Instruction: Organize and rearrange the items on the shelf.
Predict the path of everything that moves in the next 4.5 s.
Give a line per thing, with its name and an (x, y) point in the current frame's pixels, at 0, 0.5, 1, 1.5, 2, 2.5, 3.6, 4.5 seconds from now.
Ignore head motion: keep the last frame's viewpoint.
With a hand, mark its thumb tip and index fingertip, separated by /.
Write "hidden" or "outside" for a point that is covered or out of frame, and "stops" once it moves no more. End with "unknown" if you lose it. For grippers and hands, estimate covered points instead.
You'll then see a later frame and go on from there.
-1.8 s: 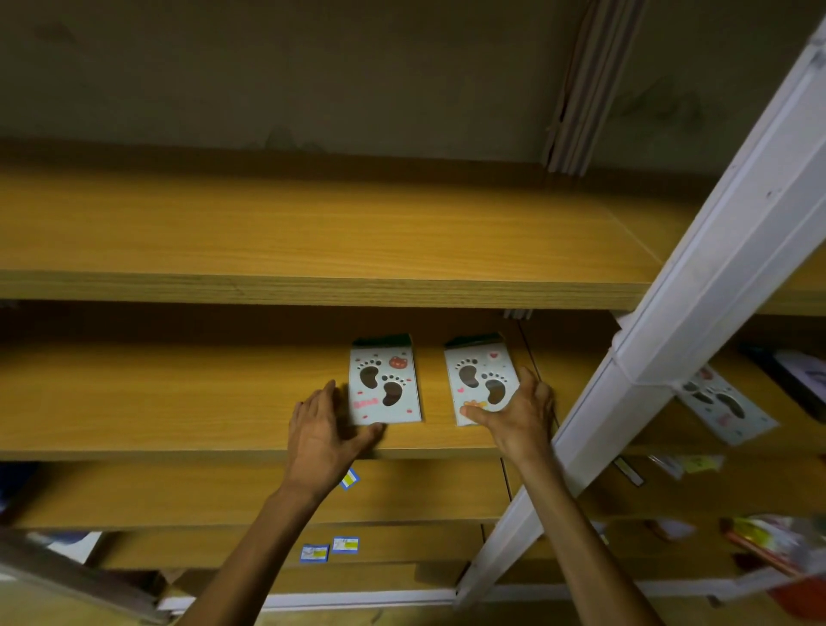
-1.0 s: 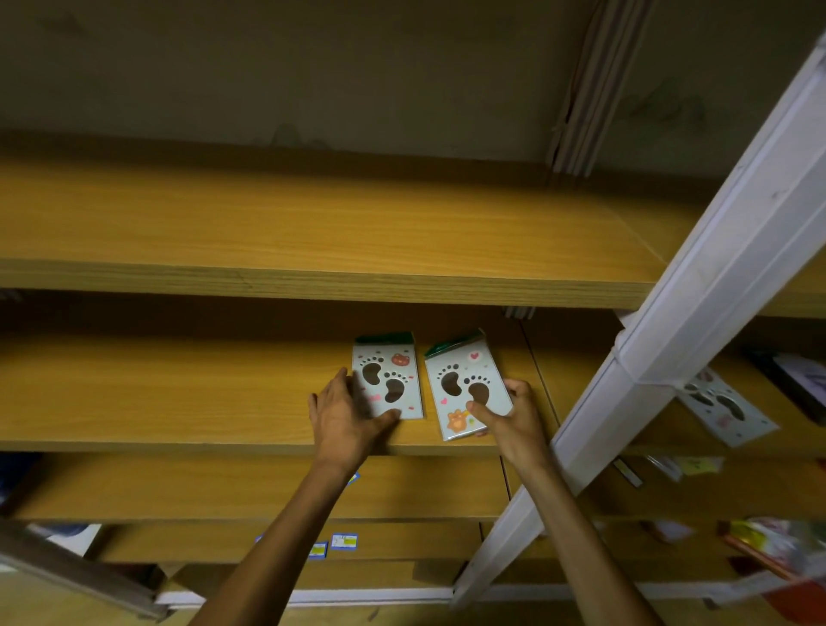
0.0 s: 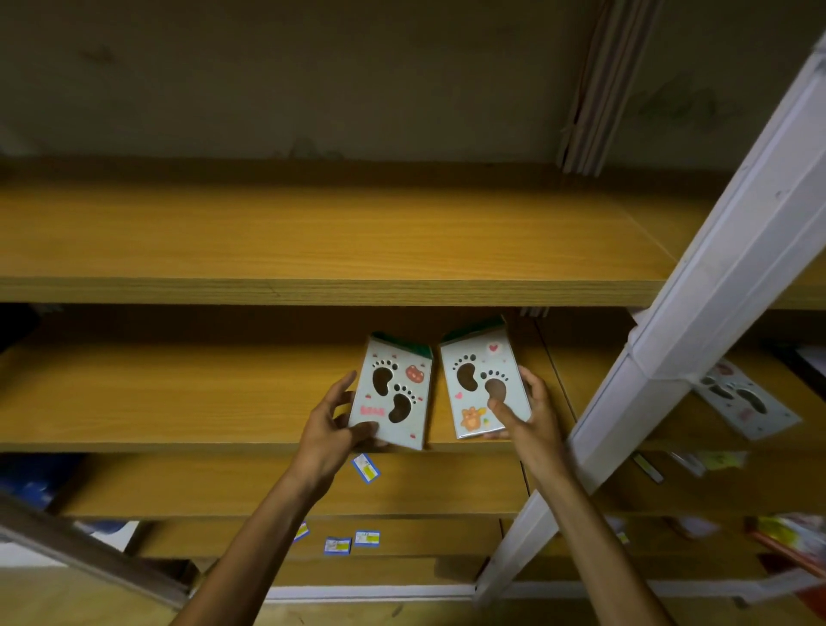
footprint card pack with red bear and pink lettering: (392, 392) (378, 426) (577, 528) (815, 517) (782, 414) (703, 366) (717, 388) (762, 390)
footprint card pack with orange bear and hearts: (484, 379) (513, 436) (794, 625) outside outside (784, 380) (770, 393) (770, 393)
left hand: (375, 428)/(359, 373) (348, 474)/(343, 401) (533, 579)/(545, 487) (820, 584)/(789, 479) (820, 473)/(763, 392) (729, 402)/(695, 345) (763, 424)/(707, 377) outside/(799, 377)
right hand: (492, 403)/(512, 370) (519, 479)/(553, 436) outside outside outside (825, 400)/outside outside outside

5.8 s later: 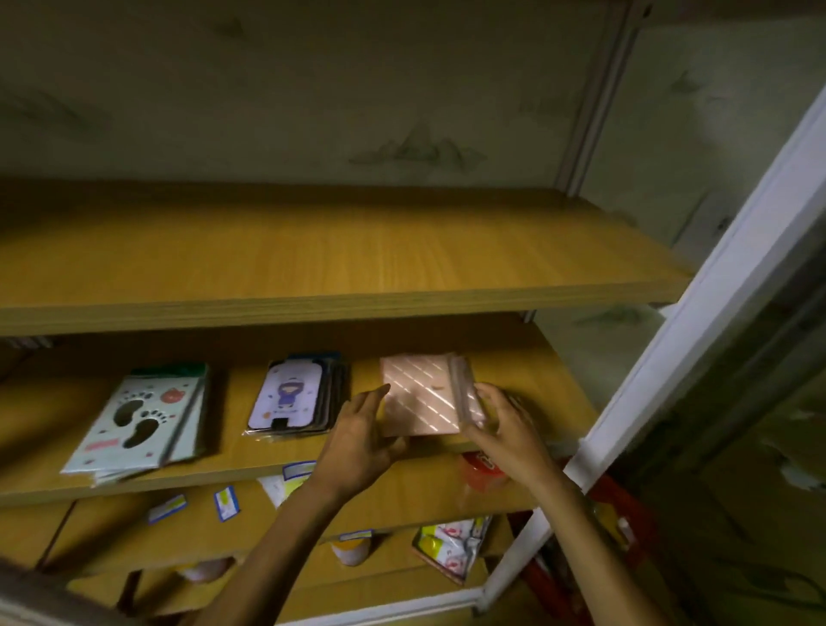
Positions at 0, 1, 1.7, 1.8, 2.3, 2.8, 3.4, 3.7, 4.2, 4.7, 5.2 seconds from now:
stack of pink quilted packs: (427, 394) (443, 392) (441, 391) (444, 386) (434, 376) (438, 374) (436, 370) (434, 374) (434, 380) (439, 380) (443, 382)
left hand: (409, 435)/(388, 381) (469, 421)/(420, 394) (439, 431)/(419, 387) (441, 428)/(422, 374) (435, 419)/(402, 355) (435, 402)/(415, 359) (439, 400)/(418, 362) (442, 401)/(420, 387) (440, 397)/(421, 394) (425, 390)/(387, 356) (291, 406)/(262, 371)
right hand: (460, 424)/(469, 387) (460, 417)/(477, 373) (456, 427)/(475, 374) (454, 423)/(463, 393) (453, 403)/(482, 353) (450, 397)/(468, 374) (460, 390)/(484, 359) (457, 391)/(467, 369) (457, 385)/(472, 370) (455, 373)/(472, 340) (333, 399)/(346, 362)

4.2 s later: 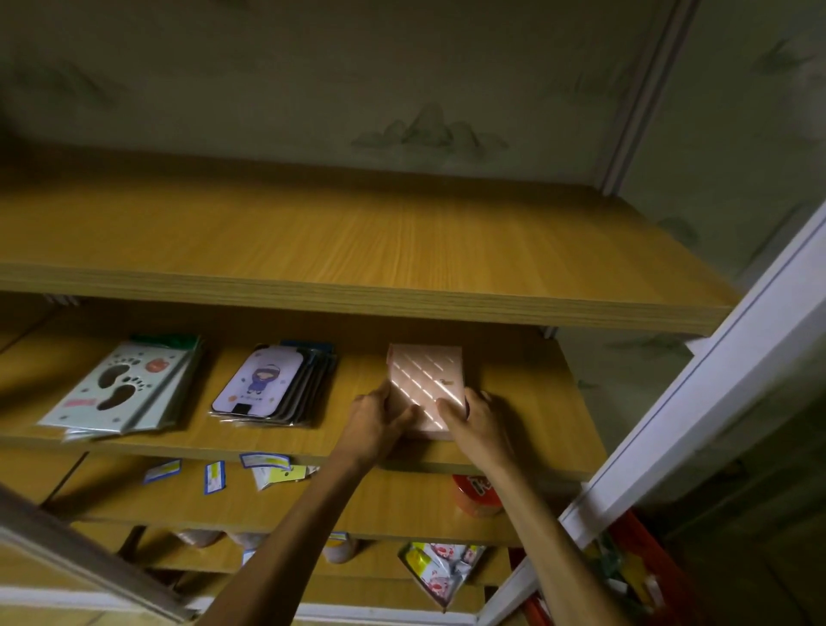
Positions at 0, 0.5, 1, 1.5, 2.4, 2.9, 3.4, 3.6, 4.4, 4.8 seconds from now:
stack of purple cartoon girl packs: (271, 382) (271, 382) (271, 382) (264, 378) (288, 388) (279, 372) (284, 372) (280, 370) (287, 372) (286, 380)
left hand: (420, 408)/(403, 401) (396, 398)/(365, 354) (246, 394)/(233, 353) (240, 394)/(237, 376) (266, 423)/(264, 386) (262, 421)/(244, 366) (268, 421)/(240, 358) (268, 415)/(243, 362) (273, 411)/(263, 367) (274, 402)/(266, 377)
right hand: (439, 398)/(466, 382) (433, 385)/(462, 350) (296, 393)/(322, 355) (267, 389)/(323, 370) (270, 424)/(314, 382) (265, 414)/(329, 374) (270, 415)/(329, 372) (271, 404)/(320, 367) (275, 395)/(323, 368) (270, 392)/(319, 371)

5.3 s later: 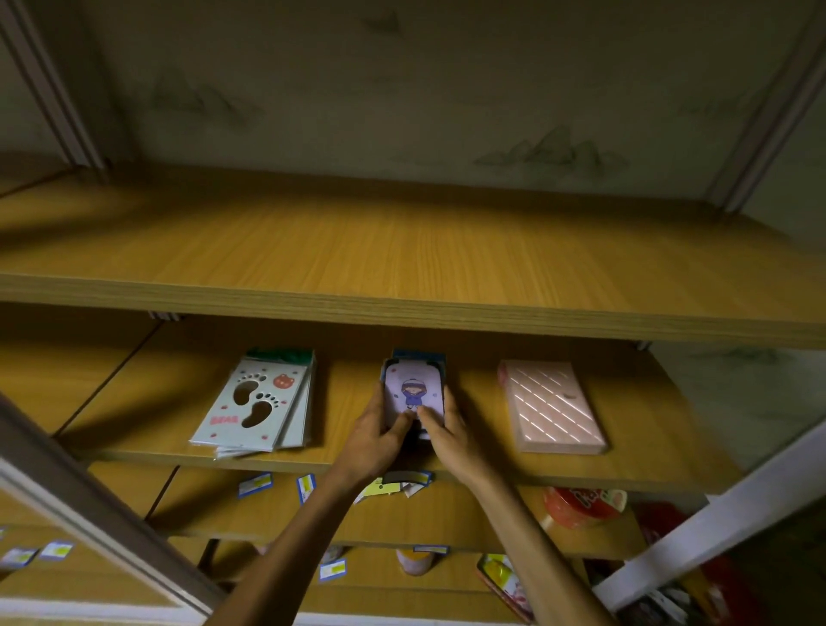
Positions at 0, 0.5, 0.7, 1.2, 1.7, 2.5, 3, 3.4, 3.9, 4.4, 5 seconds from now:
footprint card pack with red bear and pink lettering: (254, 401) (254, 401) (254, 401) (254, 401) (257, 397) (270, 399) (254, 379) (259, 378) (263, 384) stops
left hand: (414, 409)/(388, 374) (404, 408)/(381, 364) (362, 404)/(334, 353) (209, 417)/(208, 361) (223, 423)/(232, 386) (243, 446)/(238, 393) (234, 431)/(200, 359) (239, 430)/(205, 360) (243, 426)/(215, 368) (240, 428)/(229, 373) (244, 415)/(238, 408)
right hand: (419, 404)/(446, 383) (426, 400)/(453, 367) (397, 400)/(417, 359) (270, 408)/(302, 368) (245, 414)/(303, 380) (250, 441)/(299, 385) (232, 423)/(298, 368) (237, 425)/(304, 373) (238, 417)/(310, 379) (253, 402)/(315, 378) (261, 391)/(313, 378)

